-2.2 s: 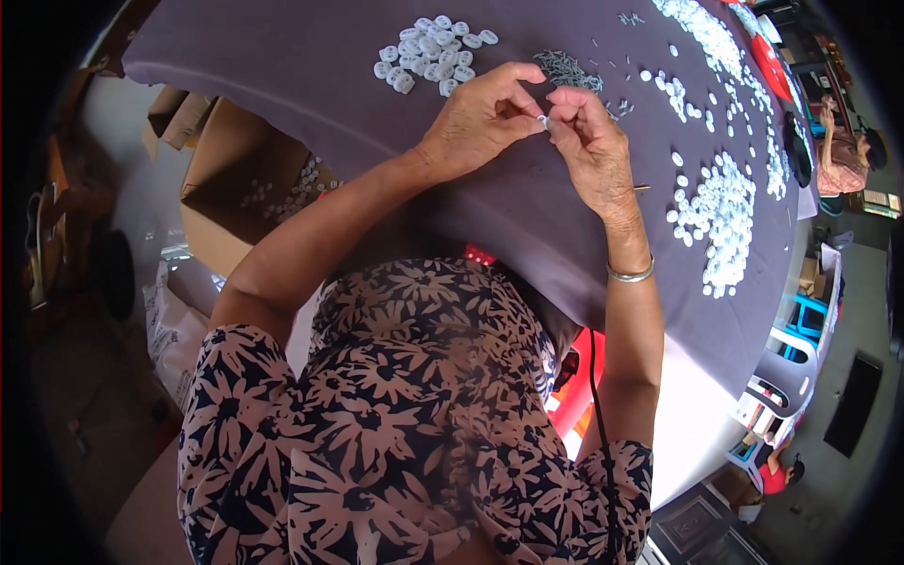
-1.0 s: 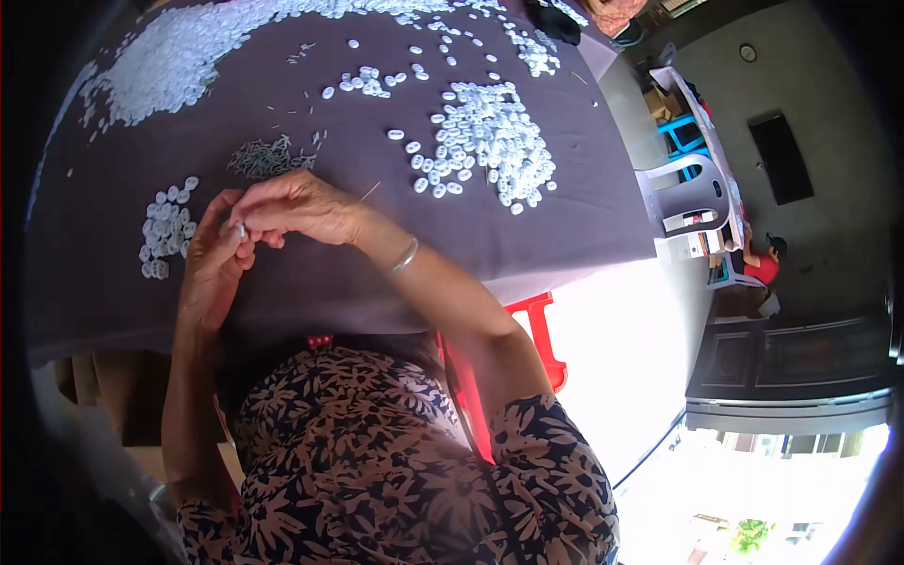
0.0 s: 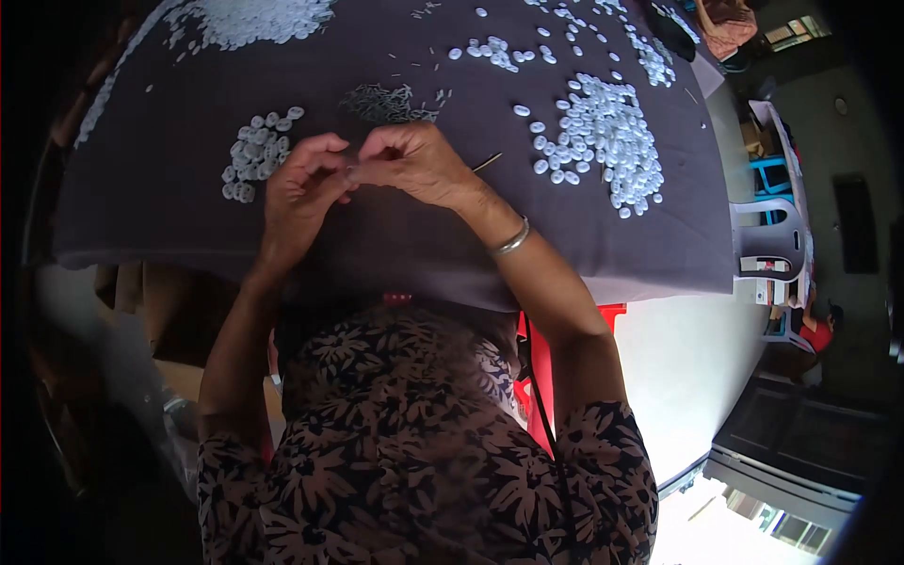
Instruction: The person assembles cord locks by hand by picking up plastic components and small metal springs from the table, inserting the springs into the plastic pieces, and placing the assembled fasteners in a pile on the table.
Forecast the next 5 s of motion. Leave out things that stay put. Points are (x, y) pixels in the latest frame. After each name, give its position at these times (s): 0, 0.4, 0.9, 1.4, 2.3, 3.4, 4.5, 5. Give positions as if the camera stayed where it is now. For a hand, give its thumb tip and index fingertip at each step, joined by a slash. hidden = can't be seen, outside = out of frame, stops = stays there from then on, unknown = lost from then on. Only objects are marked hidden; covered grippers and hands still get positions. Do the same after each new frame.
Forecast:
small white plastic plunger: (349, 172) (354, 162) (360, 158) (373, 151) (377, 152) (371, 155) (374, 153) (380, 153)
small metal spring: hidden hidden (446, 94) (440, 105) (374, 145) (370, 146) (372, 143) (380, 143)
white oval cord lock housing: (521, 110) (521, 110) (521, 110) (521, 110) (521, 110) hidden (516, 112) (421, 113)
left hand: (347, 174)/(344, 143) (345, 162)/(337, 135) (353, 161)/(344, 137) (368, 153)/(360, 128) (363, 155)/(353, 127) (360, 158)/(345, 133) (364, 155)/(354, 130) (371, 155)/(364, 126)
right hand: (354, 174)/(359, 172) (465, 82)/(462, 81) (451, 90)/(457, 85) (442, 99)/(441, 97) (378, 137)/(368, 116) (459, 99)/(455, 91) (516, 114)/(519, 105) (422, 109)/(417, 104)

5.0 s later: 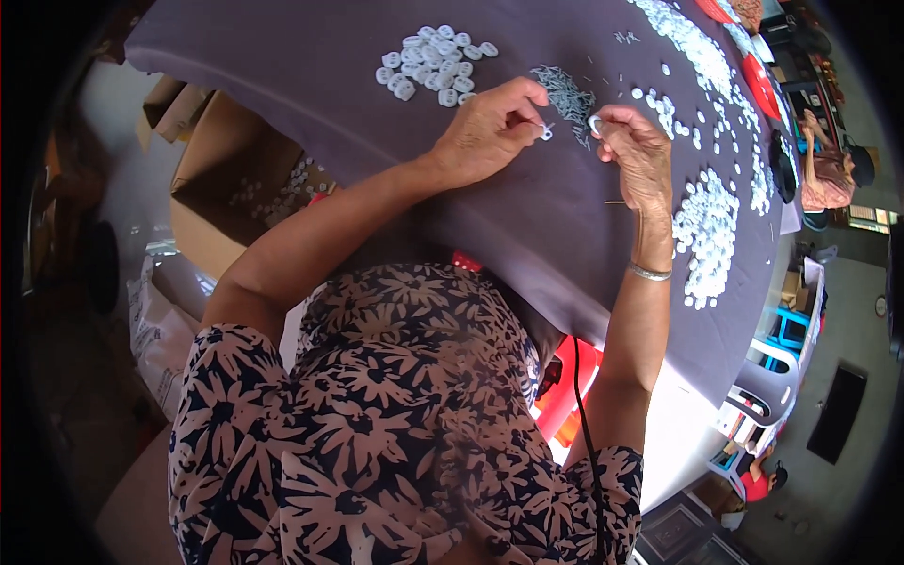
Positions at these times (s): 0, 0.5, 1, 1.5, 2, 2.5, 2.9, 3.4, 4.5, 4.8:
white oval cord lock housing: (595, 124) (554, 116) (552, 118) (548, 120) (545, 122) (550, 121) (552, 120) (543, 125) stops
right hand: (599, 122)/(597, 115) (561, 116)/(557, 106) (559, 117)/(557, 109) unknown

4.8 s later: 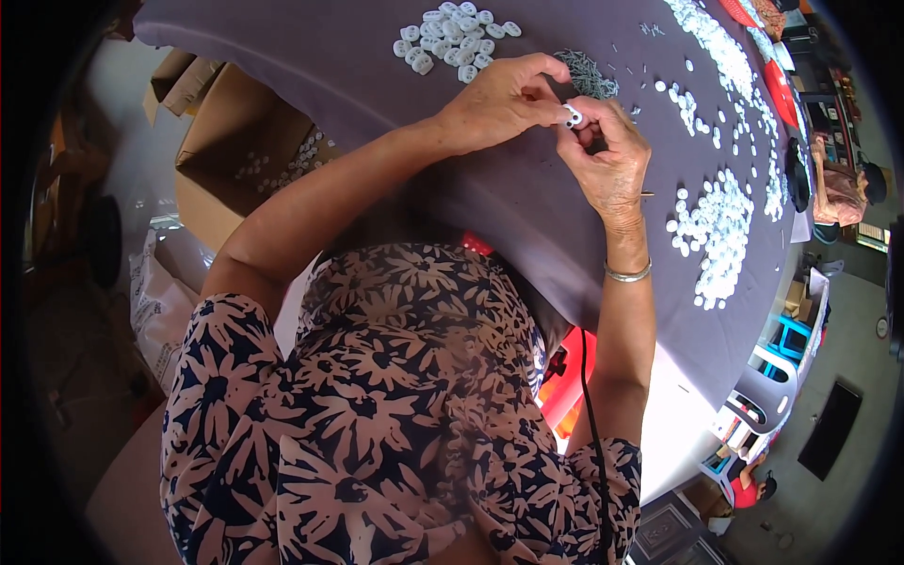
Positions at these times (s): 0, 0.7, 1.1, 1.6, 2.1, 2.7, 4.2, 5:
white oval cord lock housing: (571, 114) (562, 131) (552, 135) (551, 134) (546, 133) hidden hidden hidden
left hand: (567, 115)/(569, 87) (556, 122)/(578, 106) (547, 123)/(574, 112) (550, 127)/(575, 107) (544, 117)/(555, 85) (462, 11)/(468, 3) (560, 110)/(560, 78) (549, 103)/(556, 68)
right hand: (564, 123)/(573, 103) (540, 136)/(568, 127) (534, 141)/(561, 139) (536, 138)/(557, 139) (524, 135)/(559, 133) (652, 104)/(643, 119) (580, 97)/(578, 90) (564, 105)/(557, 102)

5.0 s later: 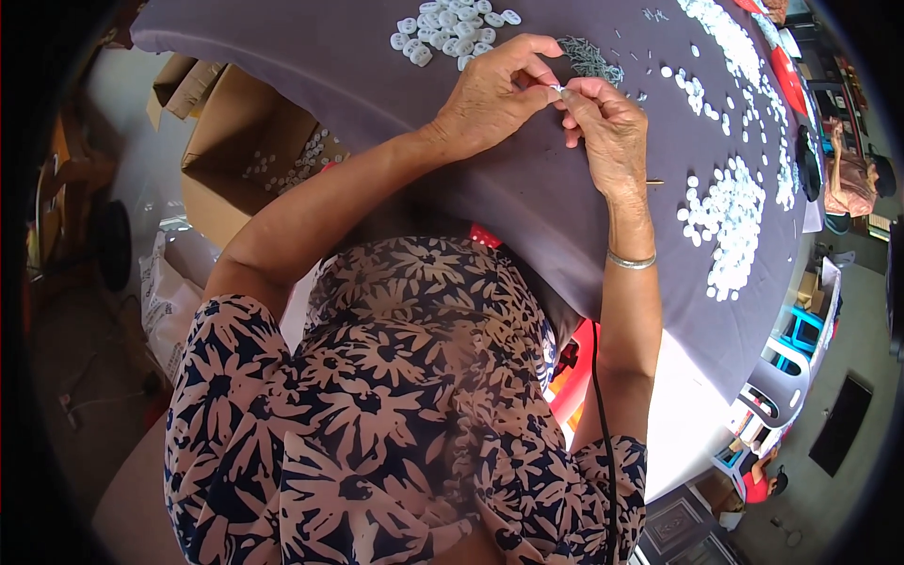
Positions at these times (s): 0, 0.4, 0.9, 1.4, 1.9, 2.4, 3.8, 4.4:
small white plastic plunger: (559, 89) (549, 89) (559, 107) (561, 110) (561, 108) (559, 106) (566, 114) (561, 115)
small metal spring: hidden hidden (634, 104) (634, 104) (635, 112) (632, 117) (566, 104) hidden
left hand: (552, 91)/(558, 55) (543, 91)/(548, 60) (553, 105)/(561, 72) (552, 107)/(562, 74) (552, 106)/(564, 74) (551, 104)/(561, 73) (557, 111)/(560, 56) (553, 113)/(545, 40)
right hand: (568, 92)/(560, 89) (560, 94)/(554, 94) (648, 108)/(649, 101) (640, 109)/(642, 102) (643, 110)/(641, 102) (639, 118)/(641, 114) (573, 98)/(568, 70) (568, 95)/(556, 73)

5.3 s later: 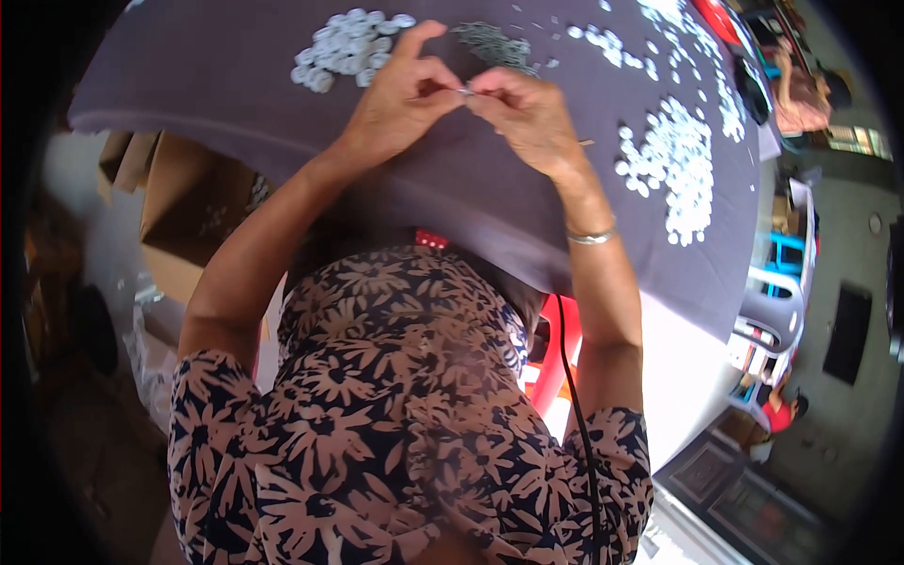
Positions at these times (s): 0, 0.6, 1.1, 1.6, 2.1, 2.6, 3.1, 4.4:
small white plastic plunger: (465, 92) (469, 97) (466, 96) (466, 95) (478, 100) (478, 96) (482, 97) (485, 89)
white oval cord lock housing: (626, 133) (626, 133) (607, 117) (584, 100) (555, 80) (489, 70) (483, 75) (474, 85)
left hand: (457, 98)/(454, 37) (457, 94)/(459, 85) (456, 93)/(459, 78) (458, 93)/(452, 46) (467, 97)/(464, 51) (465, 93)/(459, 44) (465, 94)/(466, 77) (466, 89)/(466, 48)
right hand: (476, 101)/(474, 96) (488, 104)/(486, 101) (623, 131)/(632, 126) (624, 143)/(622, 135) (562, 85)/(562, 74) (504, 67)/(499, 62) (496, 75)/(494, 66) (473, 101)/(479, 83)

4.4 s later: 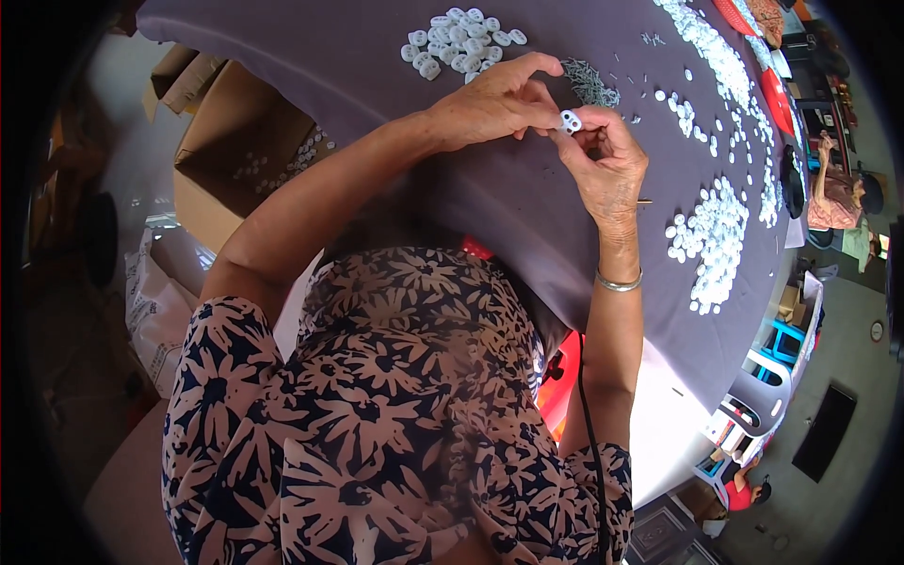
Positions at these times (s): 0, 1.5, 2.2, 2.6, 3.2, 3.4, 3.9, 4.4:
white oval cord lock housing: (569, 120) (544, 125) (517, 86) (500, 65) stops
small white plastic plunger: hidden hidden hidden (657, 142) (571, 125) (568, 135) (568, 129) (569, 139)
left hand: (559, 121)/(565, 81) (542, 116)/(557, 96) (526, 84)/(537, 68) (568, 143)/(572, 127) (565, 130)/(572, 89) (563, 136)/(575, 99) (562, 128)/(573, 97) (563, 127)/(576, 99)
right hand: (558, 133)/(571, 118) (545, 133)/(569, 137) (686, 128)/(688, 130) (661, 146)/(661, 137) (580, 130)/(578, 126) (578, 136)/(574, 135) (574, 135)/(568, 134) (573, 142)/(570, 133)

